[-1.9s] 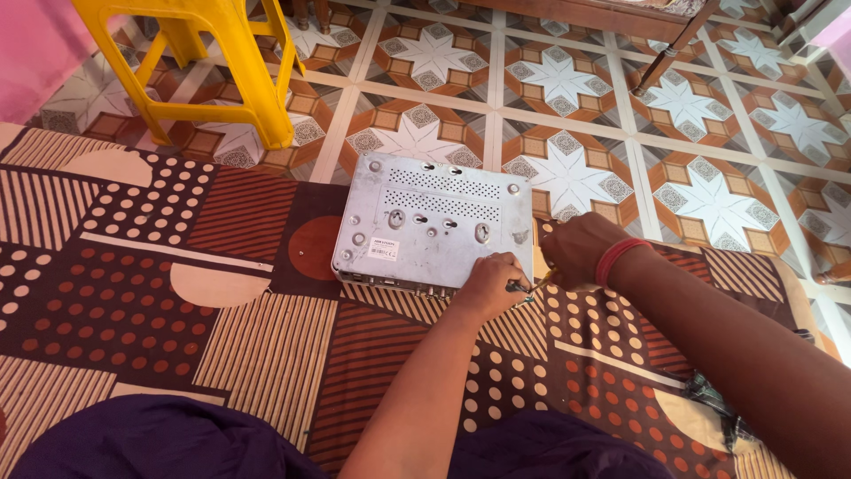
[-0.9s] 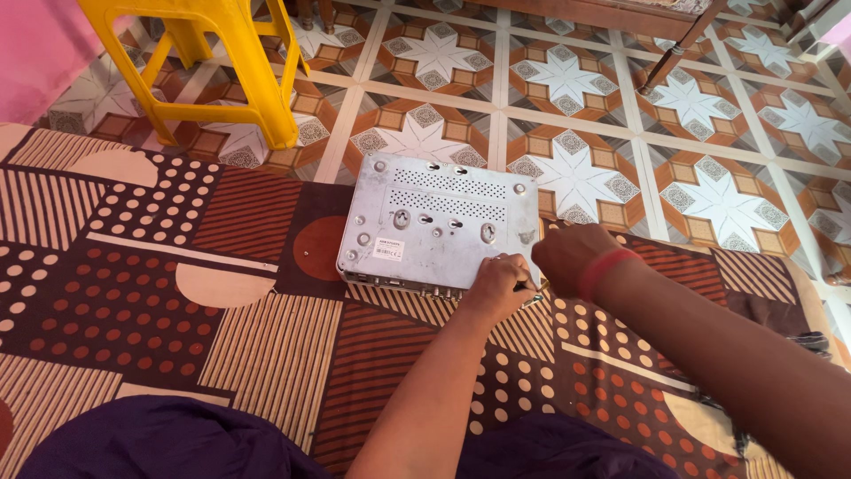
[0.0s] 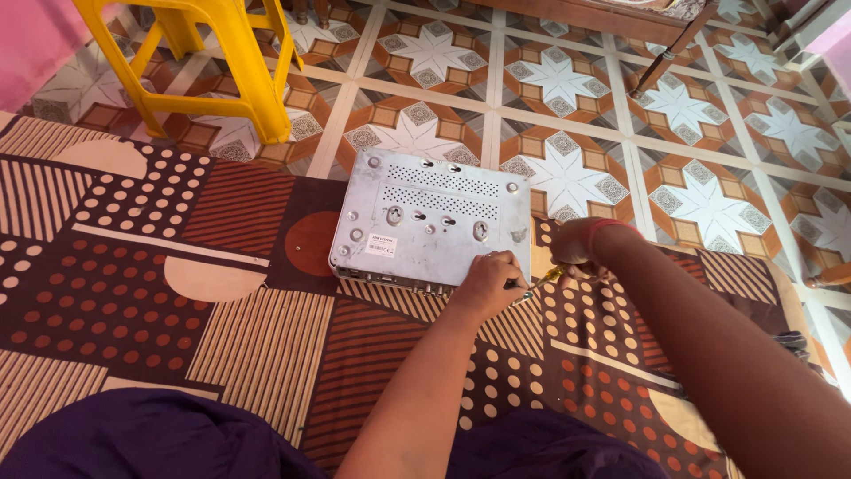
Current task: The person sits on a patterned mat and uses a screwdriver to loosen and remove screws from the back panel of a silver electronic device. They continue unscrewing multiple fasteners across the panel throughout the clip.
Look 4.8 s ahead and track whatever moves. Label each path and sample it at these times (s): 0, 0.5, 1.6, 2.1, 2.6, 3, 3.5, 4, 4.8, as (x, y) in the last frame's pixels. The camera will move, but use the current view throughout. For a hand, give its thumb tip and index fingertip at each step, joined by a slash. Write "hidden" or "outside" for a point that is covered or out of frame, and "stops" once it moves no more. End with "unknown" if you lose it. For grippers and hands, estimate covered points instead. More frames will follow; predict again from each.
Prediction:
yellow-handled screwdriver: (555, 274) (552, 278) (557, 257) (565, 264) (560, 258) (580, 267) (588, 266) (600, 258) (601, 259)
left hand: (525, 293)/(524, 288) (523, 293)/(522, 289) (524, 289)/(522, 284) (521, 300)/(526, 284) (520, 302)/(522, 289) (518, 302)/(524, 290) (522, 300)/(523, 288) (524, 289)/(522, 281) (300, 268)/(295, 267)
right hand: (571, 271)/(572, 281) (573, 276)/(580, 280) (556, 245)/(560, 242) (551, 268)/(566, 268) (540, 248)/(576, 261) (570, 258)/(580, 261) (581, 253)/(592, 255) (599, 243)/(605, 249) (602, 242)/(605, 243)

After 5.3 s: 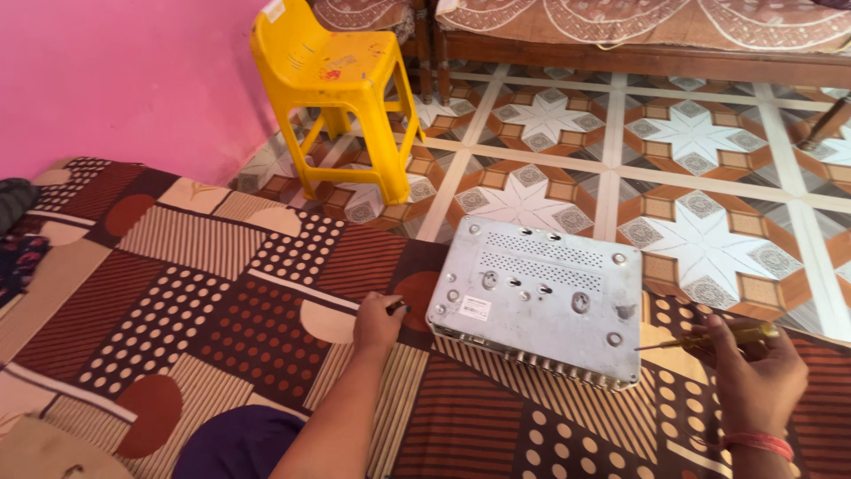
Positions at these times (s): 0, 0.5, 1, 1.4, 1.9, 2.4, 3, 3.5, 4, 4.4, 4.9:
yellow-handled screwdriver: (714, 338) (722, 342) (733, 346) (726, 346) (727, 344) (727, 342) (731, 342) (705, 351) (693, 358) (685, 358) (673, 356)
left hand: (404, 308)/(399, 299) (515, 316)/(516, 306) (623, 378)/(622, 368) (624, 382)/(629, 375) (615, 377)/(622, 369) (617, 378)/(622, 372) (619, 383)/(618, 375) (616, 383)/(622, 374) stops
right hand: (715, 321)/(719, 321) (730, 321)/(734, 325) (744, 325)/(742, 329) (737, 323)/(737, 327) (736, 321)/(736, 326) (739, 319)/(739, 324) (741, 318)/(741, 322) (695, 341)/(700, 338) (678, 350)/(683, 345) (672, 351)/(679, 348) (657, 355)/(668, 353)

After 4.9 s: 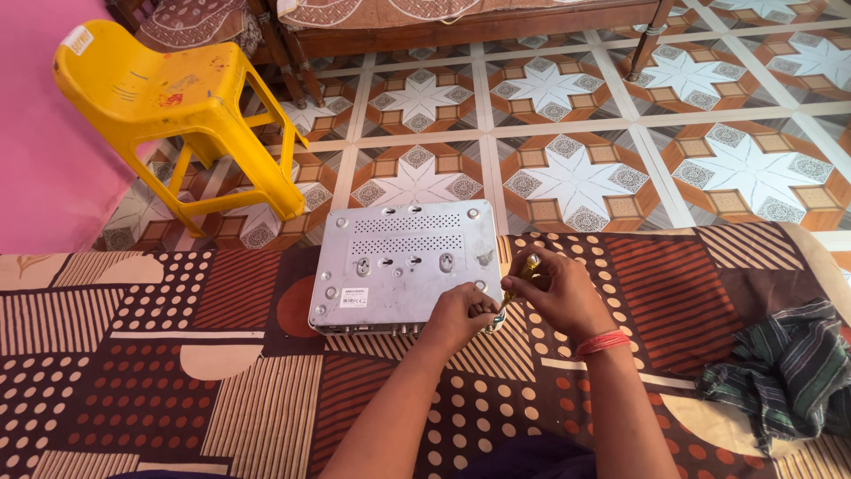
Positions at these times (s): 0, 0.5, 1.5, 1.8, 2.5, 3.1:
yellow-handled screwdriver: (520, 281) (536, 275) (540, 270) stops
right hand: (506, 284)/(517, 279) (529, 270)/(531, 264) (531, 265)/(534, 257) (534, 263)/(537, 255) stops

